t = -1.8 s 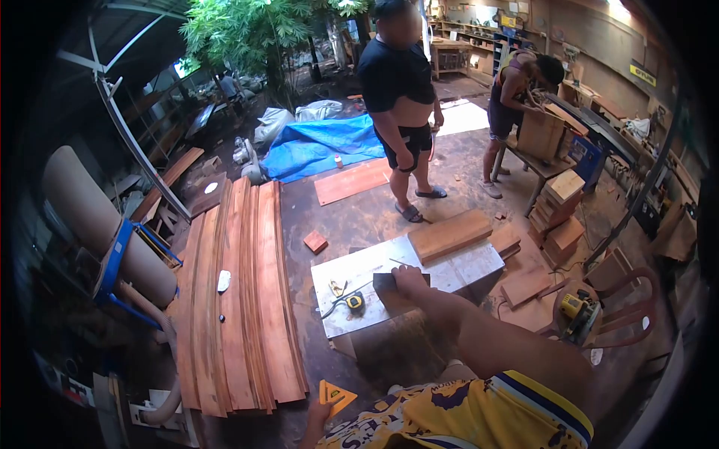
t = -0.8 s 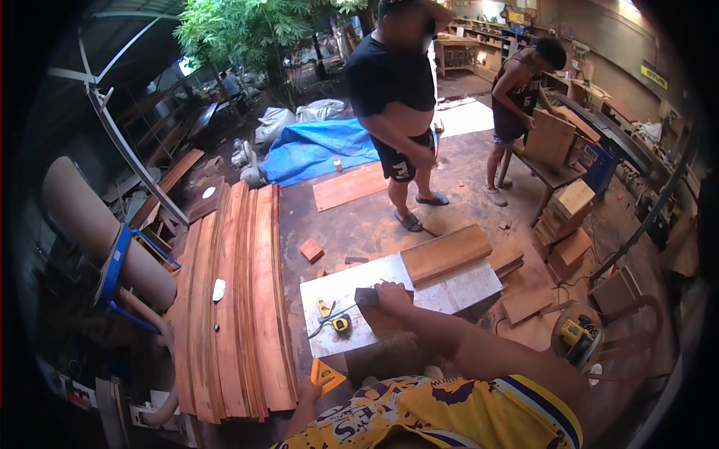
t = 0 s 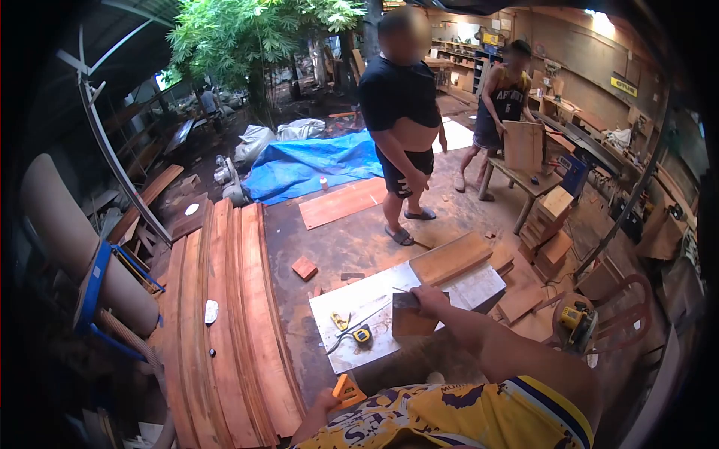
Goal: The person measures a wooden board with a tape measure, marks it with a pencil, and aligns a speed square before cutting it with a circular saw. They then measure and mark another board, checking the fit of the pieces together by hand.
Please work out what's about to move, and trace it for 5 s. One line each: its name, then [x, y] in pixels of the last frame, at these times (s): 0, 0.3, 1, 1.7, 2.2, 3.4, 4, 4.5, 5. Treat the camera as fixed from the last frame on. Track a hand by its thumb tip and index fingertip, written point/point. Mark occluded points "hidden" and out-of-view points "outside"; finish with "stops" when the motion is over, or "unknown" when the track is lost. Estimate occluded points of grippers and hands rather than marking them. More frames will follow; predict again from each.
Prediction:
short thick wooden board: [412, 315] [412, 315] [411, 317] [412, 316] [410, 319] [410, 317] [406, 314] [393, 313] [396, 304]
yellow triangular speed square: [348, 393] [342, 397] [346, 394] [342, 390] [348, 390] [349, 384] [350, 377] [358, 372] [363, 363]
left hand: [341, 401]/[336, 395] [339, 406]/[334, 401] [346, 401]/[345, 396] [341, 398]/[339, 390] [346, 394]/[344, 391] [348, 387]/[343, 386] [347, 384]/[340, 378] [349, 374]/[346, 375] [347, 360]/[341, 363]

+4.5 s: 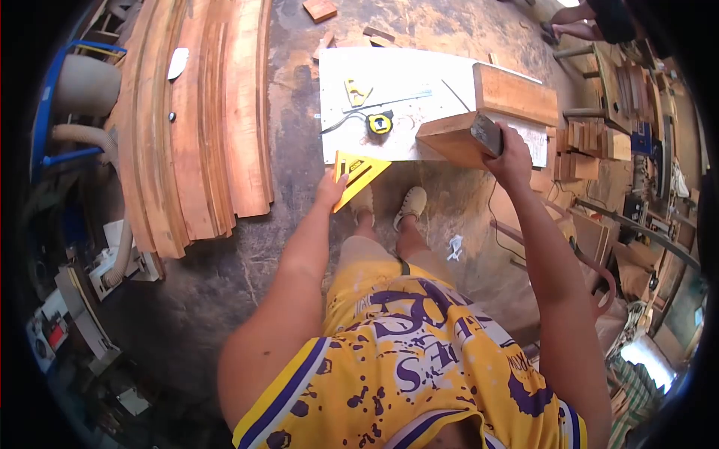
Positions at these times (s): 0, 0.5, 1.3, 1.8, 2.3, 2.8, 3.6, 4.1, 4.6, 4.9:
short thick wooden board: [458, 139] [462, 140] [462, 138] [468, 145] [473, 149] [463, 141] [469, 140] [470, 139] [469, 138] [464, 146]
yellow triangular speed square: [356, 174] [363, 158] [368, 135] stops
yellow and black tape measure: [380, 125] [380, 125] [380, 125] [380, 125] [380, 125] [380, 125] [380, 125] [380, 125] [380, 125] [372, 111]
long wooden board: [516, 95] [516, 95] [516, 95] [516, 95] [516, 95] [520, 98] [524, 115] stops
left hand: [346, 176]/[341, 173] [346, 149]/[336, 149] [463, 92]/[456, 75] [508, 118]/[499, 110] [533, 126]/[519, 120] [523, 123]/[517, 118] [527, 119]/[522, 117] [526, 119]/[521, 115] stops
right hand: [487, 152]/[498, 123] [489, 151]/[502, 124] [492, 151]/[506, 131] [531, 147]/[531, 130] [528, 160]/[535, 145] [494, 84]/[497, 67] [524, 165]/[518, 150] [501, 135]/[495, 125] [448, 116]/[440, 106] [392, 115]/[380, 105]

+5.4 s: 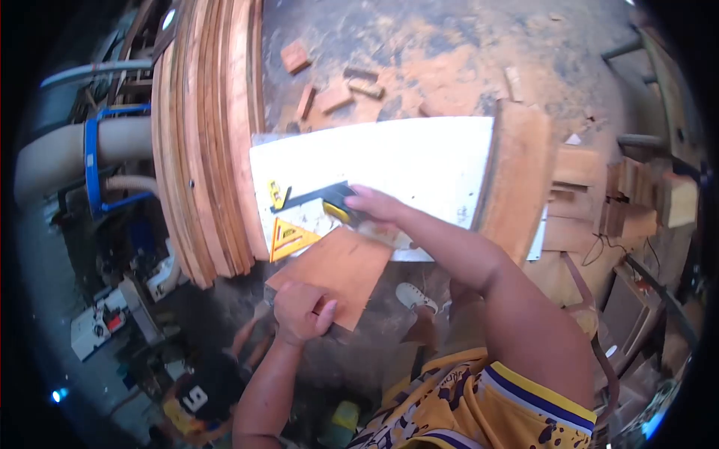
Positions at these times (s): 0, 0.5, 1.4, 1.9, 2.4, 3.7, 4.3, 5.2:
short thick wooden board: [337, 273] [348, 292] [340, 296] [340, 296] [340, 296] [348, 299] stops
yellow and black tape measure: [339, 208] [451, 371] [468, 426] [476, 415] [443, 416] [474, 343] stops
left hand: [337, 306]/[328, 296] [350, 328]/[346, 315] [478, 422]/[474, 414] [396, 297]/[372, 292] [373, 304]/[376, 259] [356, 330]/[344, 315] stops
right hand: [344, 204]/[334, 198] [443, 398]/[457, 360] [451, 434]/[483, 424] [463, 422]/[480, 407] [426, 423]/[448, 406] [460, 348]/[482, 334] [462, 344]/[488, 331] [461, 348]/[491, 336]

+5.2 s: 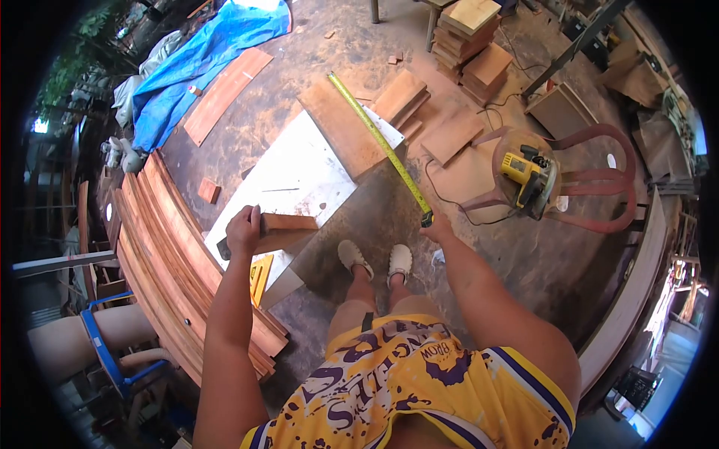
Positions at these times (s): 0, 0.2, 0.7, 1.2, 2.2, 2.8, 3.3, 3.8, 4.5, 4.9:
short thick wooden board: [279, 231] [279, 231] [279, 236] [277, 241] [208, 269] [222, 244] [226, 238] [224, 246] [252, 252] [277, 252]
yellow and black tape measure: [427, 220] [427, 220] [422, 220] [413, 238] [214, 216] [240, 234] [242, 218] [239, 223] stops
left hand: [257, 207]/[255, 215] [257, 207]/[255, 215] [257, 209]/[254, 218] [258, 214]/[257, 220] [197, 224]/[225, 202] [246, 236]/[234, 235] [244, 224]/[235, 214] [230, 211]/[228, 203] [248, 232]/[246, 220] [265, 207]/[260, 216]
right hand: [420, 233]/[433, 204] [420, 234]/[432, 205] [413, 229]/[421, 211] [406, 227]/[417, 219] [210, 221]/[218, 185] [227, 248]/[231, 228] [228, 249]/[235, 236] [227, 249]/[233, 235] [273, 212]/[278, 199] [462, 256]/[471, 249]

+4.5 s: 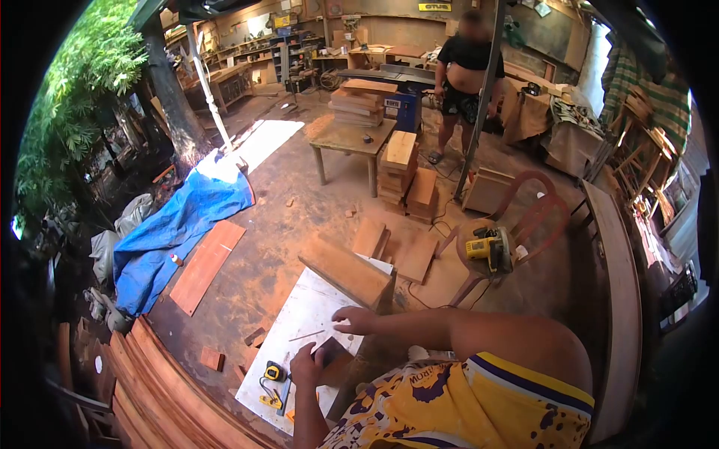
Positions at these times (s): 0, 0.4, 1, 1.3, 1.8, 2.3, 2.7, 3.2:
short thick wooden board: [333, 361] [353, 357] [351, 358] [344, 361] [332, 367] [322, 367] stops
left hand: [319, 351]/[312, 344] [329, 328]/[323, 339] [333, 328]/[326, 334] [345, 340]/[337, 340] [341, 339]/[337, 336] stops
right hand: [338, 330]/[336, 321] [475, 320]/[478, 314] [442, 322]/[442, 318] [425, 325]/[426, 320] [434, 338]/[436, 333] [395, 337]/[396, 331] [410, 340]/[414, 335] [419, 341]/[423, 336]

